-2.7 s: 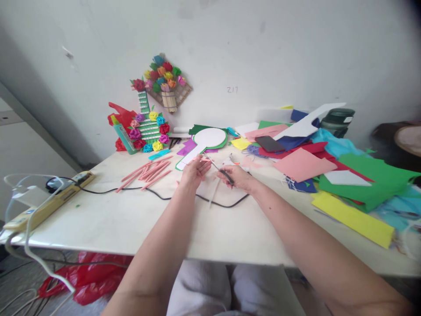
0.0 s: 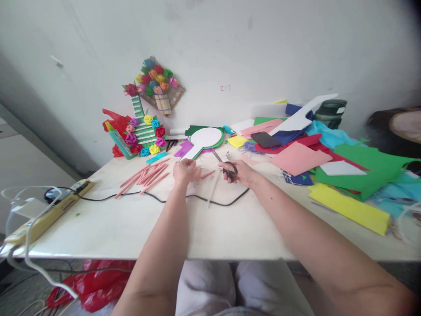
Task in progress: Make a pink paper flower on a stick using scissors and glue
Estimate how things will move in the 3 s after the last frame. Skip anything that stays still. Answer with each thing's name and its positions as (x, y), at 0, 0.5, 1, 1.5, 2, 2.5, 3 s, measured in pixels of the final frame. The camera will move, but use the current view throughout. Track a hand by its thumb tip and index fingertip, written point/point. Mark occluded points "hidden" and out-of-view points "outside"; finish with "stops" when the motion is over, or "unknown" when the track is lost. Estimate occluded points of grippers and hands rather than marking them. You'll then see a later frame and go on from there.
black-handled scissors: (224, 167) (222, 167) (227, 158) (230, 157) (227, 159) stops
pink rolled paper stick: (199, 173) (199, 173) (206, 167) (214, 172) stops
left hand: (195, 163)/(195, 163) (198, 171)/(193, 174) (207, 164)/(205, 167) (218, 171)/(219, 170) (221, 172)/(219, 177) stops
right hand: (220, 164)/(221, 170) (221, 162)/(217, 169) (219, 166)/(222, 159) (220, 162)/(225, 154) (219, 164)/(222, 155) stops

